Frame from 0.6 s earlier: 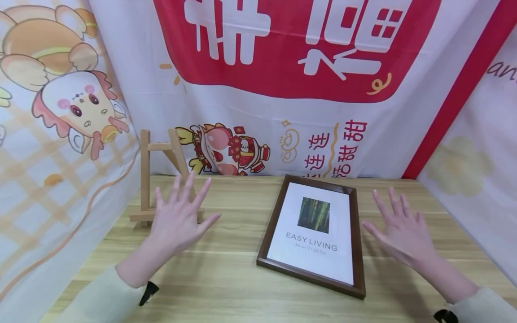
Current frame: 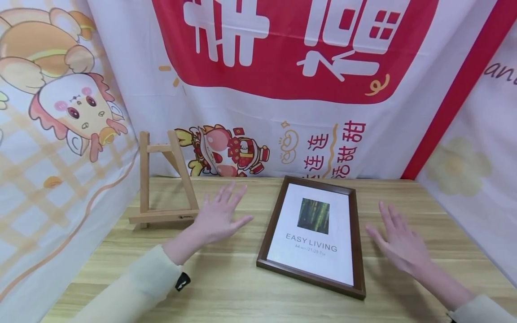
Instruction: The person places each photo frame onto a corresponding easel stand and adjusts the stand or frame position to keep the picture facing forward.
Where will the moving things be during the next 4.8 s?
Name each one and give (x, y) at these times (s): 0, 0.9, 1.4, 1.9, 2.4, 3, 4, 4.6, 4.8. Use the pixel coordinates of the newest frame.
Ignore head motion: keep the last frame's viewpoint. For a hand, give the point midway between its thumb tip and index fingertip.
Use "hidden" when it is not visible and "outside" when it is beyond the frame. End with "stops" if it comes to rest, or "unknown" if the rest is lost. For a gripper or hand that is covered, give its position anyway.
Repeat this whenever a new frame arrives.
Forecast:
brown wooden photo frame: (313, 232) (313, 232) (313, 233) (313, 233) (313, 225) (309, 203) (266, 179) (223, 166) (212, 160)
left hand: (245, 200) (268, 215) (270, 218) (270, 219) (268, 216) (260, 201) (213, 194) (170, 187) (159, 181)
right hand: (371, 214) (356, 234) (349, 238) (351, 241) (351, 233) (351, 211) (311, 192) (271, 176) (262, 170)

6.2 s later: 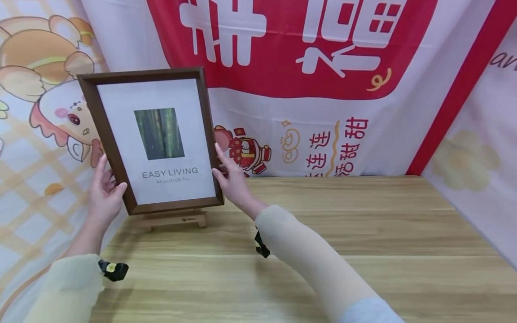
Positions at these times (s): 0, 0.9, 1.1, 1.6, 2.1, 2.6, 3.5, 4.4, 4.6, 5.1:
brown wooden photo frame: (159, 145) (155, 153) (156, 154) (156, 156) (156, 156) (156, 156) (157, 156) (183, 158) (190, 158) (210, 158)
light wooden easel stand: (169, 220) (169, 220) (169, 220) (169, 220) (169, 220) (169, 220) (171, 220) (198, 221) (205, 221) (225, 221)
left hand: (113, 167) (111, 172) (111, 173) (111, 173) (111, 178) (122, 201) (127, 204) (153, 207) (160, 207) (180, 209)
right hand: (210, 156) (202, 163) (201, 163) (200, 164) (203, 172) (203, 191) (205, 195) (230, 192) (236, 192) (255, 192)

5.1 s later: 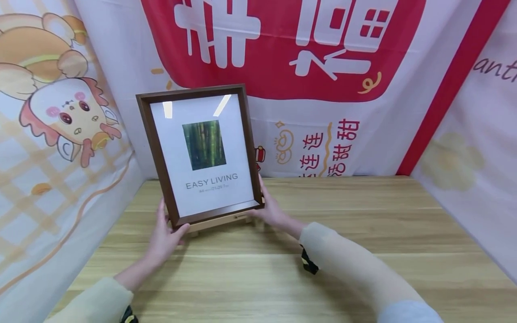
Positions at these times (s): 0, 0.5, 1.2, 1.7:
brown wooden photo frame: (204, 158) (229, 157) (260, 156) (275, 155)
light wooden easel stand: (219, 221) (240, 221) (264, 221) (275, 221)
left hand: (174, 209) (195, 207) (222, 204) (233, 201)
right hand: (249, 192) (270, 194) (297, 196) (309, 198)

